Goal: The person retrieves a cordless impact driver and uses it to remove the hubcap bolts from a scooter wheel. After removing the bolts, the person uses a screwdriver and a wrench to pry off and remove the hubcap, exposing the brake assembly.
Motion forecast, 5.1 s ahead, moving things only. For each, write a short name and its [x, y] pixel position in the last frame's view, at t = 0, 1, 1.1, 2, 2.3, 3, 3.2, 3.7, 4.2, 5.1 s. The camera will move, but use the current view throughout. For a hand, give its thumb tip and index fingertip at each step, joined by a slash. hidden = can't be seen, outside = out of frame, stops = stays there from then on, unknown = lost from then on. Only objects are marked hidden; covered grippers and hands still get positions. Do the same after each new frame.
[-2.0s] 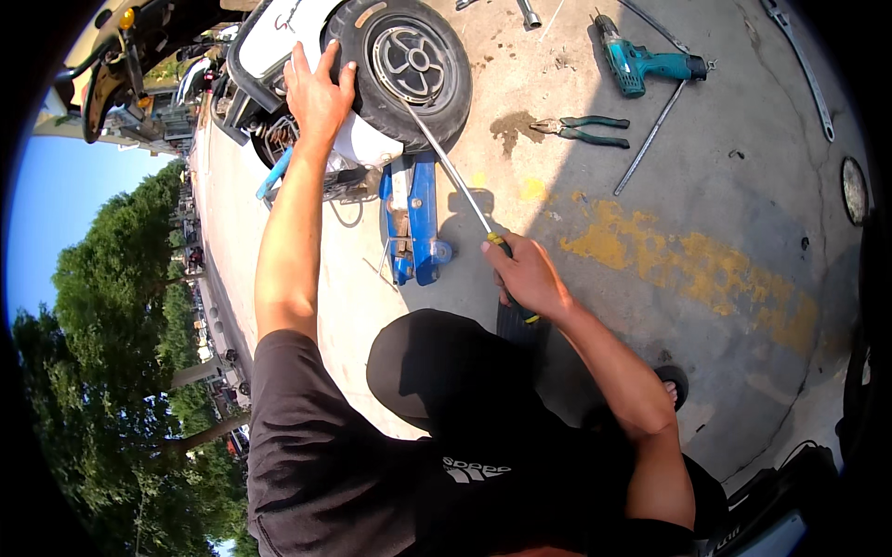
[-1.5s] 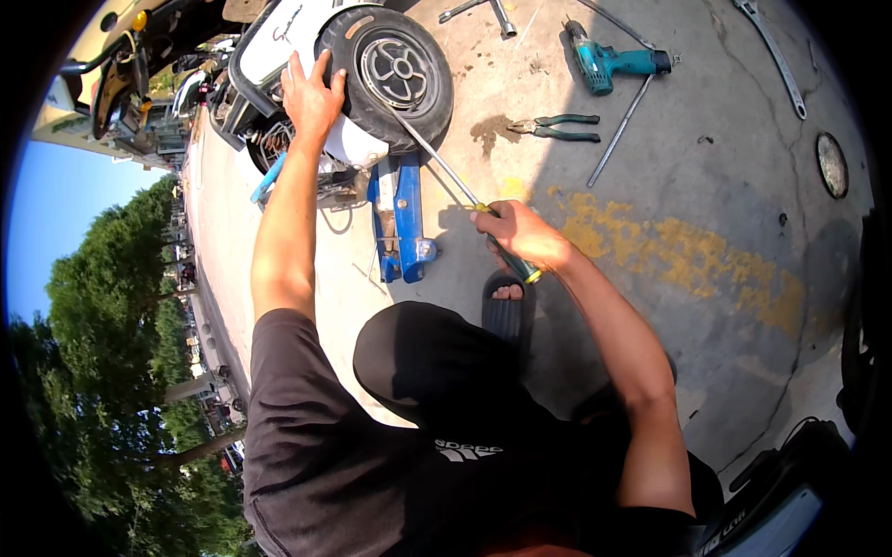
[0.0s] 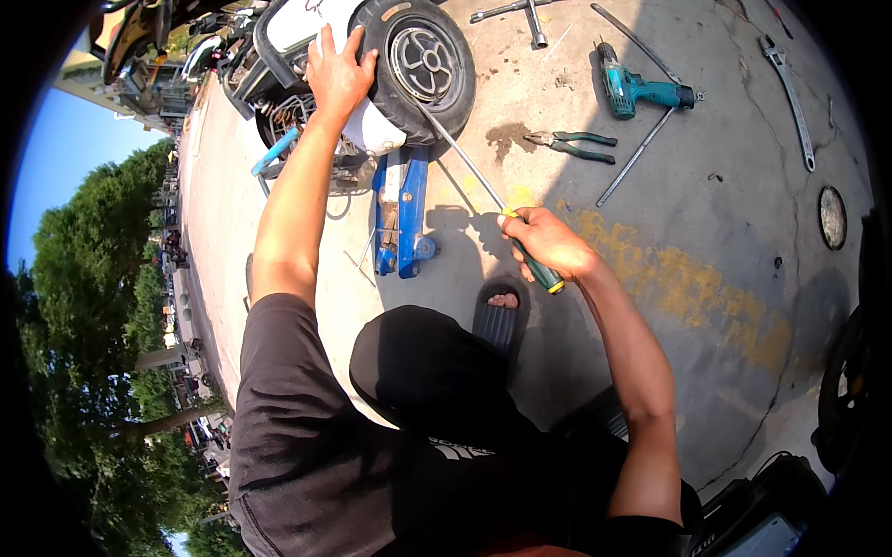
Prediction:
long screwdriver with green and yellow handle: [498, 202] [516, 190] [515, 188] [515, 149] [477, 186] [447, 195] [429, 197] [579, 114] [584, 39] [444, 170]
left hand: [373, 52]/[362, 28] [381, 52]/[374, 24] [381, 50]/[375, 23] [388, 37]/[374, 7] [378, 42]/[374, 17] [373, 45]/[373, 18] [371, 45]/[369, 18] [529, 139]/[534, 154] [583, 48]/[603, 68] [417, 203]/[415, 212]
right hand: [497, 220]/[507, 240] [517, 209]/[519, 226] [517, 204]/[519, 221] [520, 178]/[522, 197] [485, 208]/[487, 230] [449, 220]/[448, 247] [429, 227]/[426, 249] [540, 173]/[567, 160] [662, 75]/[667, 80] [659, 51]/[656, 47]

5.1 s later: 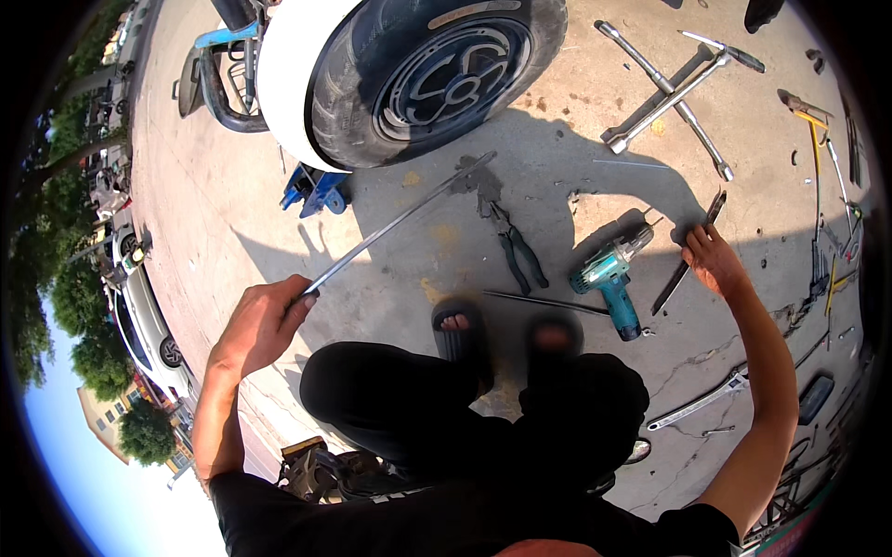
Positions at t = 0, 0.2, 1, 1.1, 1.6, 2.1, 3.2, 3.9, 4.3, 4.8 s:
long screwdriver with green and yellow handle: [355, 251] [337, 262] [316, 318] [319, 326] [357, 329] [370, 269] [357, 269] [351, 284] [341, 279] [345, 280]
flat steel tire lever: [691, 253] [691, 254] [637, 93] [620, 79] [604, 68] [632, 64] [622, 55] [626, 51] [630, 36] [623, 34]
left hand: [308, 301]/[304, 299] [306, 309]/[307, 301] [347, 304]/[357, 311] [351, 302]/[363, 318] [361, 305]/[373, 322] [344, 299]/[351, 320] [338, 287]/[324, 309] [339, 279]/[329, 301] [334, 290]/[323, 310] [330, 284]/[317, 305]
right hand: [690, 254]/[693, 249] [702, 259]/[701, 253] [660, 106]/[675, 102] [648, 95]/[662, 92] [618, 79]/[629, 72] [626, 77]/[627, 67] [595, 58]/[616, 54] [604, 51]/[611, 45] [594, 41]/[615, 30] [593, 35]/[608, 29]

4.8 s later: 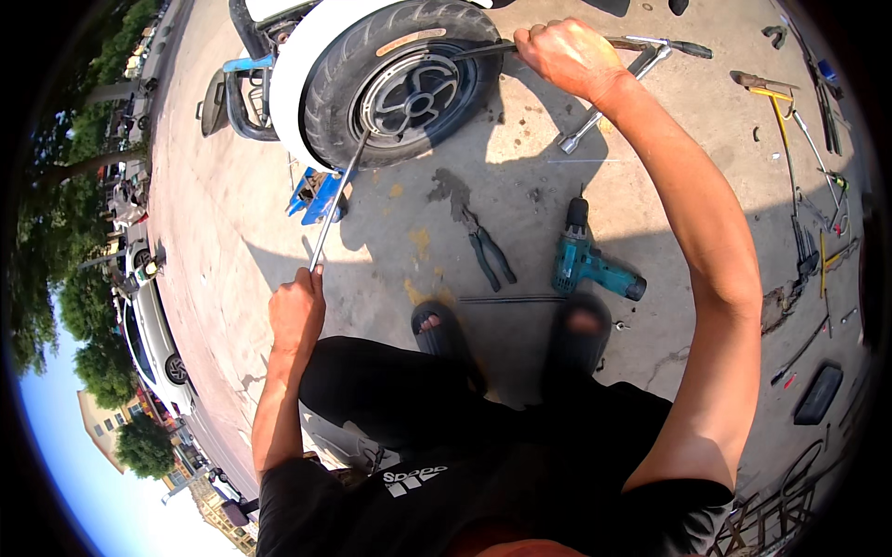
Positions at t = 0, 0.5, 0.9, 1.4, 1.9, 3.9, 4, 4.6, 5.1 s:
long screwdriver with green and yellow handle: [322, 240] [325, 245] [369, 276] [482, 241] [635, 176] stops
flat steel tire lever: [546, 45] [601, 59] [596, 176] [629, 234] [638, 220] [629, 213] stops
left hand: [319, 268]/[308, 287] [320, 275]/[307, 292] [358, 289]/[348, 306] [452, 260]/[436, 273] [609, 190]/[608, 178] [504, 333]/[516, 327] [495, 327]/[509, 321] [427, 333]/[440, 307] [435, 340]/[451, 313]
right hand: [528, 51]/[539, 44] [587, 61]/[607, 58] [608, 192]/[610, 189] [642, 257]/[640, 235] [659, 250]/[668, 229] [603, 251]/[609, 251] [557, 204]/[561, 204] [435, 79]/[445, 91] [416, 70]/[436, 82]

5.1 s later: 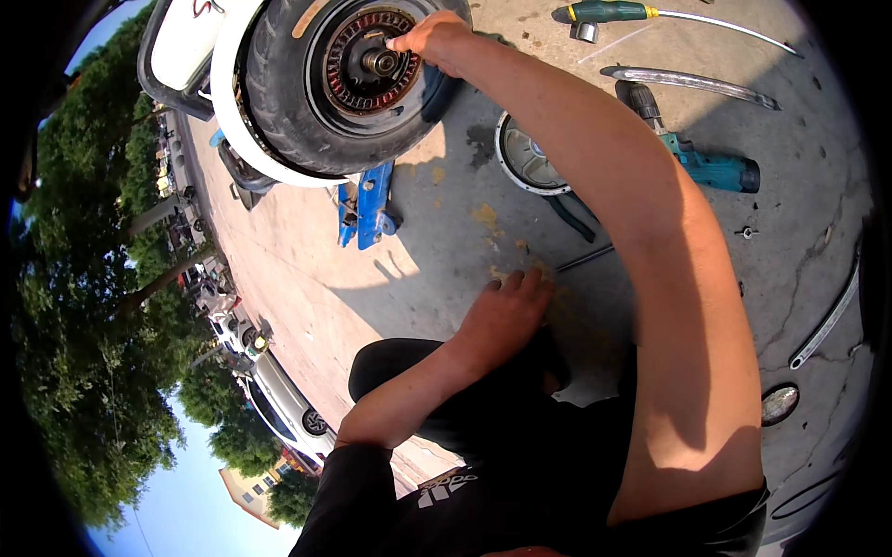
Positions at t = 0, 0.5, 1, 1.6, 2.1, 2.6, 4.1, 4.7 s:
left hand: [538, 324]/[546, 285] [541, 325]/[549, 286] [541, 323]/[549, 287] [546, 319]/[554, 286] [548, 317]/[559, 282] [552, 331]/[567, 285] [225, 361]/[179, 364] [359, 325]/[355, 268]
right hand: [381, 45]/[412, 47] [404, 38]/[416, 44] [422, 34]/[432, 36] outside unknown

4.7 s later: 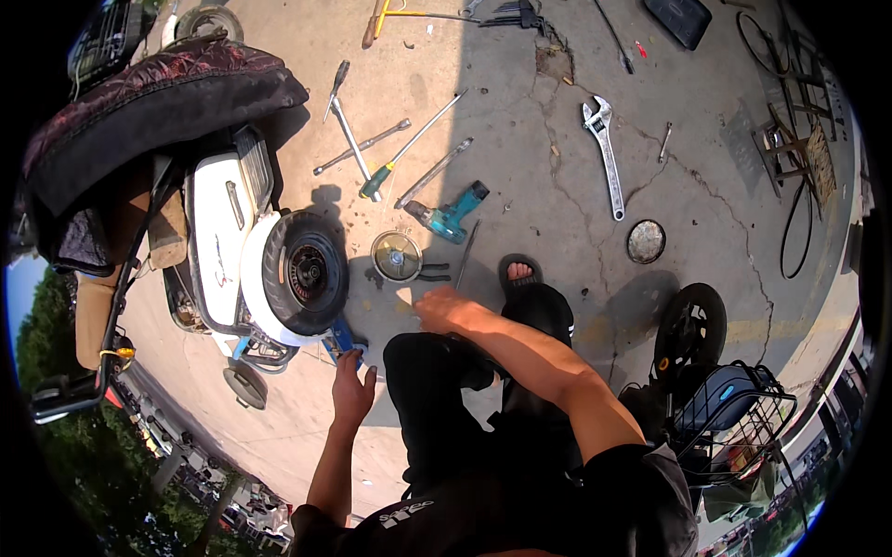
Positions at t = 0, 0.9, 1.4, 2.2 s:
left hand: [373, 369]/[359, 350] [414, 414]/[408, 394] [416, 423]/[409, 415] [437, 454]/[438, 446]
right hand: [428, 325]/[429, 316] [497, 348]/[490, 346] [462, 379]/[462, 371] [523, 410]/[549, 373]

